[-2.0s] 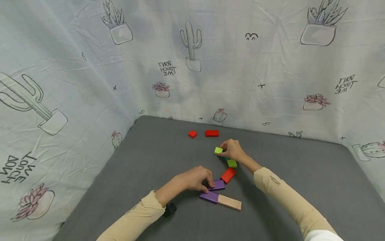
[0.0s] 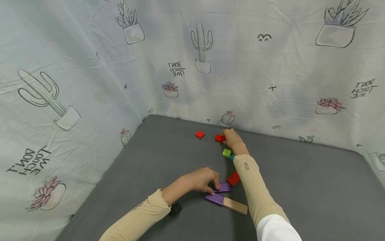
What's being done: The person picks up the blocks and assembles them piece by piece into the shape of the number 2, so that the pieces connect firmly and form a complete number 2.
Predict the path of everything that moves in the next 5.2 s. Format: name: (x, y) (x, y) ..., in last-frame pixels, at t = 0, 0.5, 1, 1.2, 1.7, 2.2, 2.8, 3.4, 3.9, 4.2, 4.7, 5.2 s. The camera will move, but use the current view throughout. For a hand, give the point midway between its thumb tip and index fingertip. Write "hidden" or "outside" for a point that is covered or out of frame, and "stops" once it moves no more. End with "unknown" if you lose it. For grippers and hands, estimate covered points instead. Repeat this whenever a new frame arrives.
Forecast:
red rectangular block: (221, 139) (220, 128) (214, 140) (214, 147) (215, 150) stops
right hand: (222, 140) (220, 129) (214, 141) (213, 148) (214, 151) (214, 152) (216, 151) (216, 146) (202, 135) (198, 138) (196, 137) (203, 137)

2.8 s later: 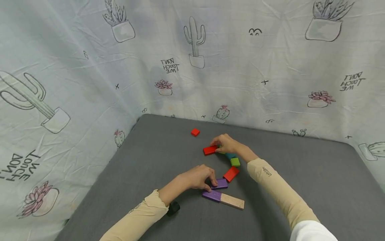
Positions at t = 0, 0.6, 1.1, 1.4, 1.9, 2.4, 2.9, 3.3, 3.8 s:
small red square block: (196, 132) (196, 132) (196, 132) (196, 132) (194, 134) (198, 134) (203, 125) (201, 130) (198, 139)
right hand: (211, 150) (211, 145) (196, 134) (193, 136) (191, 136) (198, 136) (201, 127) (199, 131) (196, 140)

